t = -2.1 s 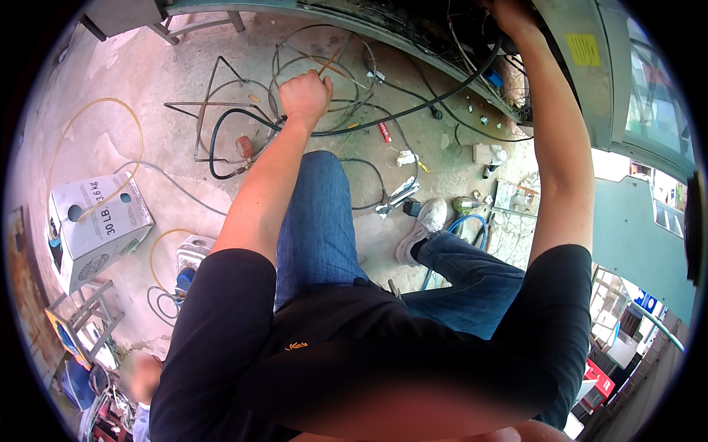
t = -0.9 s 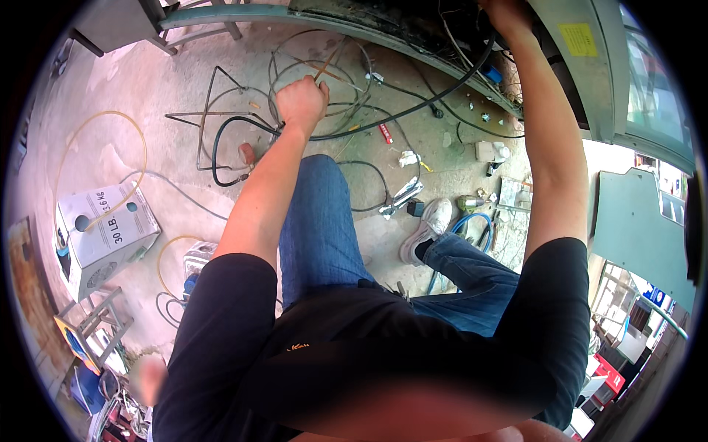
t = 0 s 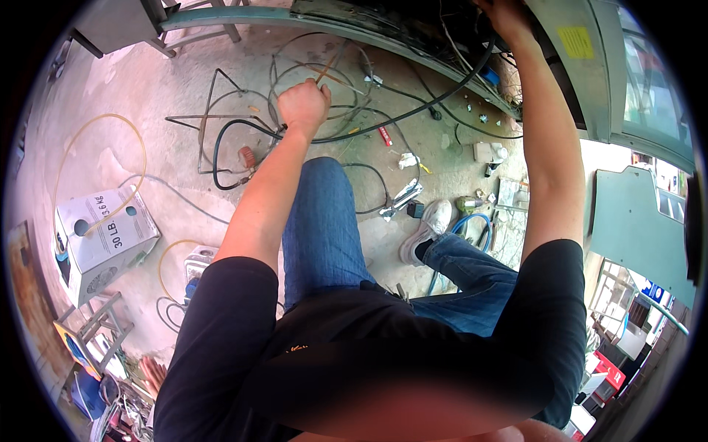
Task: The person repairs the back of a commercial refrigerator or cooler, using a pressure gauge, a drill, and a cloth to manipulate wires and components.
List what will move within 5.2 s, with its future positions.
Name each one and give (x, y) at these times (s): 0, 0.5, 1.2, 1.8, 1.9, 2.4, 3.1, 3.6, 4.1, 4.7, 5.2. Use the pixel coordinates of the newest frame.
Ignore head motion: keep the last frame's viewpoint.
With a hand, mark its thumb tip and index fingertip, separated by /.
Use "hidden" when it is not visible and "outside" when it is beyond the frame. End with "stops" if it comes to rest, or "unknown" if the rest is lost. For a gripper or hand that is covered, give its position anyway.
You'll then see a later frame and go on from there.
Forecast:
hose with brass nozzle: (321, 76) (318, 76) (311, 72) (302, 69) (300, 71) (302, 72) (294, 72) (295, 72) (296, 73) (300, 73) (303, 74)
left hand: (325, 88)/(311, 94) (322, 87)/(310, 93) (317, 85)/(299, 88) (306, 80)/(289, 82) (307, 81)/(290, 84) (307, 82)/(291, 85) (303, 84)/(287, 85) (304, 84)/(288, 84) (304, 84)/(287, 84) (304, 84)/(289, 86) (308, 85)/(292, 87)
right hand: outside outside (564, 237)/(565, 245) (442, 313)/(457, 294) (441, 306)/(454, 286) (450, 309)/(459, 289) (462, 325)/(470, 297) (467, 309)/(480, 291) (468, 302)/(481, 285) (467, 309)/(477, 281) (467, 305)/(478, 277)

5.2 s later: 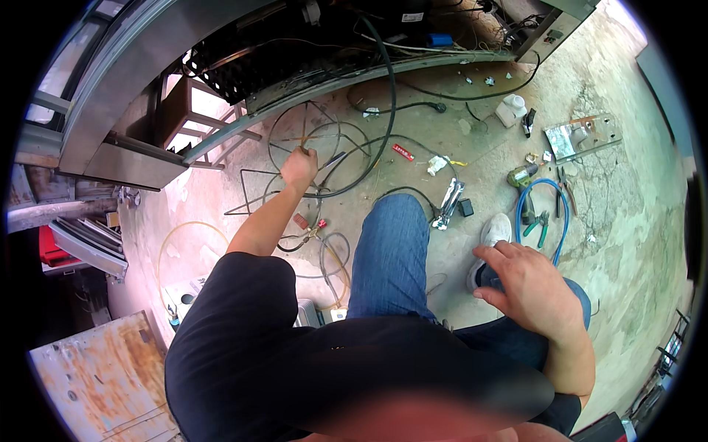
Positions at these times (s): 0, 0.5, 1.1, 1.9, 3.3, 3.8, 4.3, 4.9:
green cordless drill: (523, 189) (523, 189) (523, 189) (523, 194) (523, 163) (509, 78) (450, 64) (408, 64)
hose with brass nozzle: (303, 143) (303, 144) (304, 143) (298, 142) (289, 161) hidden hidden hidden
left hand: (310, 149)/(304, 156) (311, 150)/(305, 156) (311, 149)/(304, 156) (306, 148)/(298, 152) (298, 171)/(283, 171) (344, 47)/(339, 41) (357, 25)/(350, 25) (355, 27)/(348, 26)
right hand: (484, 293)/(486, 255) (486, 291)/(491, 258) (483, 285)/(504, 277) (513, 178)/(520, 169) (526, 178)/(520, 167) (503, 95)/(494, 68) (449, 83)/(440, 71) (420, 77)/(411, 48)

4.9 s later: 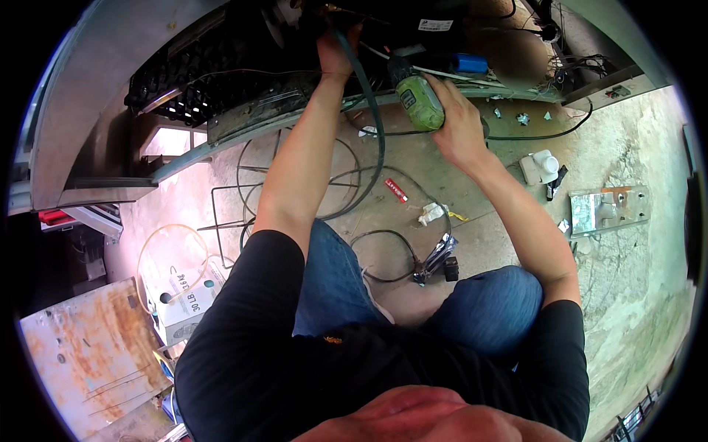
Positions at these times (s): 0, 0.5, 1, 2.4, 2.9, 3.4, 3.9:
green cordless drill: (417, 99) (404, 88) (399, 85) (391, 86) stops
right hand: (431, 117)/(426, 75) (417, 100)/(417, 61) (421, 102)/(416, 58) (424, 95)/(413, 55) (421, 93)/(413, 55) (430, 82)/(424, 52) (424, 82)/(416, 51)

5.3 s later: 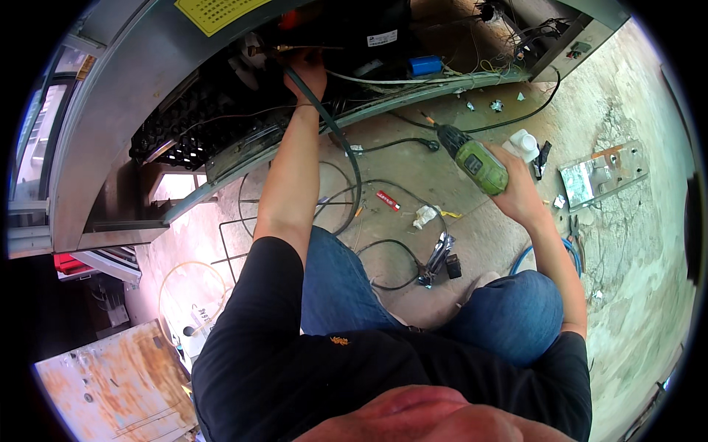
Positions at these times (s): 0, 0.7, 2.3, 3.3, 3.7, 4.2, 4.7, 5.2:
green cordless drill: (476, 161) (495, 237) hidden hidden hidden hidden hidden hidden
left hand: (321, 47)/(315, 46) (316, 46)/(310, 43) (320, 298)/(311, 258) (329, 356)/(315, 318) (310, 313)/(302, 286) (316, 298)/(308, 275) (332, 310)/(325, 280) (333, 309)/(327, 276)
right hand: (482, 180)/(477, 144) (501, 250)/(505, 224) (411, 182)/(403, 157) (381, 305)/(371, 296) (348, 217)/(346, 204) (358, 110)/(362, 99) (341, 121)/(334, 123) (337, 123)/(331, 124)

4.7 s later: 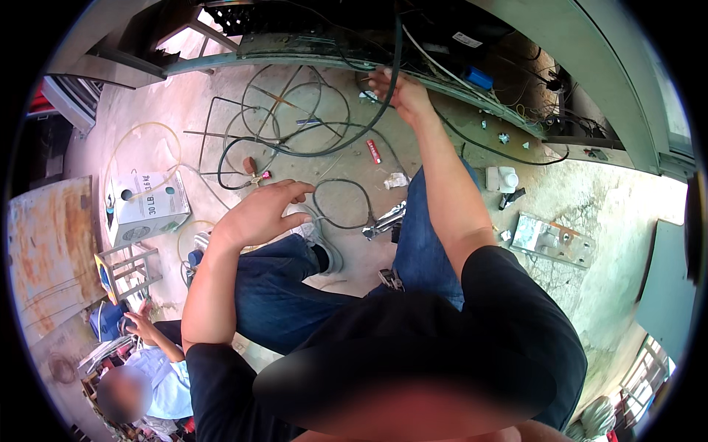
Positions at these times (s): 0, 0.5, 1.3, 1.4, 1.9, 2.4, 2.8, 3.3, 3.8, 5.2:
left hand: (305, 219)/(310, 189) (309, 218)/(316, 187) (321, 210)/(331, 179) (322, 209)/(332, 179) (320, 210)/(334, 180) (321, 211)/(333, 182) (325, 209)/(334, 178) (327, 211)/(337, 180) (325, 216)/(335, 183) (331, 200)/(343, 172)
right hand: (388, 71)/(379, 69) (384, 71)/(376, 67) (423, 75)/(416, 76) (425, 75)/(418, 76) (434, 75)/(424, 77) (508, 90)/(496, 94) (491, 85)/(485, 91) (488, 87)/(484, 92) (489, 87)/(485, 93) (484, 62)/(483, 62)

